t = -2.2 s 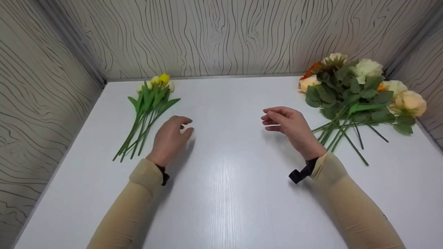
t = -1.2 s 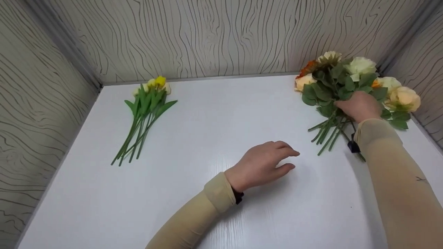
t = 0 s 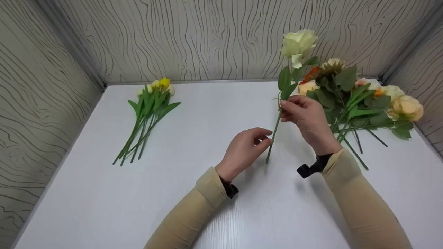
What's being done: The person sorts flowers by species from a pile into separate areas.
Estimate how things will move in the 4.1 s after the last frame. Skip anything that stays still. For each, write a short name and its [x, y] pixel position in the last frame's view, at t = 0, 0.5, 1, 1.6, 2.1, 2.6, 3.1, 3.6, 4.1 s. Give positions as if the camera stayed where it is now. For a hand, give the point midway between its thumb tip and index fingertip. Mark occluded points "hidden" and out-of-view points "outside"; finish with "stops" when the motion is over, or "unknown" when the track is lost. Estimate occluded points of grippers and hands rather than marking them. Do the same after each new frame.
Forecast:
white rose: [285, 93] [279, 97] [272, 100] [224, 107] [221, 112] stops
left hand: [278, 144] [276, 146] [269, 147] [227, 141] [223, 142] [233, 136] [278, 157] [303, 170] [301, 170]
right hand: [288, 110] [281, 112] [277, 115] [276, 113] [273, 117] [278, 117] [325, 115] [351, 122] [349, 121]

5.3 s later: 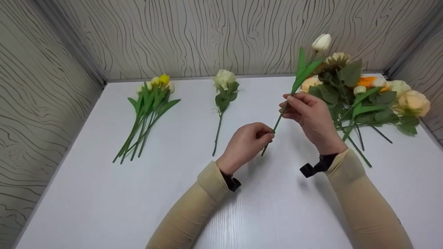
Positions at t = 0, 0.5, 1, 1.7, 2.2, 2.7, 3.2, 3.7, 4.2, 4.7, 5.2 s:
blush white tulip: [292, 93] [285, 98] [228, 101] [127, 118] [132, 120] stops
pink tulip: [354, 105] [354, 105] [354, 105] [354, 105] [354, 105] [354, 105] [354, 105] [353, 105] [328, 96] [283, 92] [287, 97]
left hand: [279, 142] [279, 141] [222, 134] [135, 141] [143, 136] [231, 140] [302, 167] [303, 165] [289, 145] [278, 136] [277, 142]
right hand: [291, 106] [285, 110] [279, 112] [271, 118] [271, 119] [288, 120] unknown

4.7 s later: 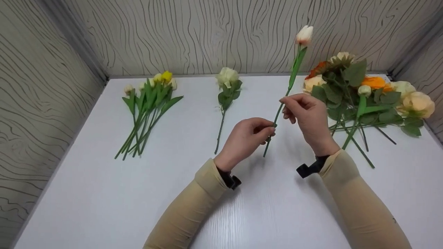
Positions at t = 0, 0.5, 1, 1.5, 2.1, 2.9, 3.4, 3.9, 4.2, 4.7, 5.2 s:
pink tulip: [289, 91] [292, 95] [288, 99] [266, 101] [141, 111] [139, 116] stops
cream white tulip: [359, 116] [359, 116] [359, 116] [359, 116] [359, 116] [359, 116] [359, 116] [359, 116] [378, 121] [371, 117] [312, 94]
left hand: [281, 135] [280, 141] [279, 137] [258, 133] [151, 128] [145, 128] [224, 130] [297, 160] [313, 167] [310, 164] [292, 140]
right hand: [288, 106] [298, 101] [289, 106] [284, 107] [264, 123] [265, 123] [284, 120] unknown

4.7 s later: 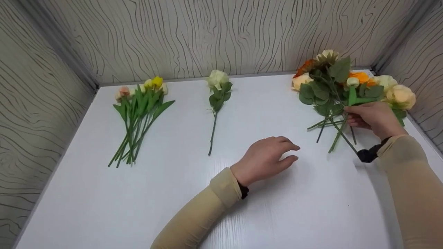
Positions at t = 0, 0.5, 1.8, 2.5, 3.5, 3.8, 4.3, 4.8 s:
cream white tulip: [348, 111] [292, 93] [277, 99] [192, 100] [138, 118] [139, 115] stops
left hand: [301, 159] [283, 137] [275, 132] [197, 123] [143, 130] [175, 122] [260, 137] [314, 161]
right hand: [346, 117] [294, 105] [279, 108] [267, 116] [264, 120] [267, 119] [298, 110] unknown

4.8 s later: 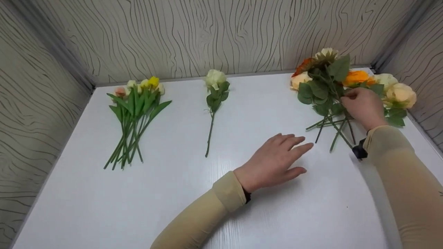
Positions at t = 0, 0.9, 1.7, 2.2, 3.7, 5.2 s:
cream sunflower: [338, 92] [342, 84] [286, 82] [294, 85] [270, 106] [271, 106]
orange rose: [353, 89] [353, 89] [353, 89] [353, 89] [353, 89] [347, 112]
left hand: [312, 163] [306, 157] [283, 141] [284, 150] [263, 123] [306, 167]

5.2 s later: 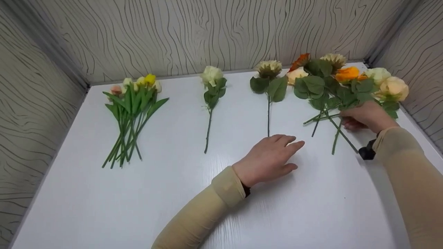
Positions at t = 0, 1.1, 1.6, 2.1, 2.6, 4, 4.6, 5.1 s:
orange rose: [344, 104] [287, 75] [283, 77] [269, 86] [211, 95] [192, 109] [192, 109] [198, 108]
left hand: [304, 160] [271, 126] [270, 132] [267, 126] [217, 121] [201, 123] [200, 130] [206, 128]
right hand: [343, 123] [281, 101] [280, 96] [268, 106] [267, 104] [265, 108] [286, 105] [281, 109]

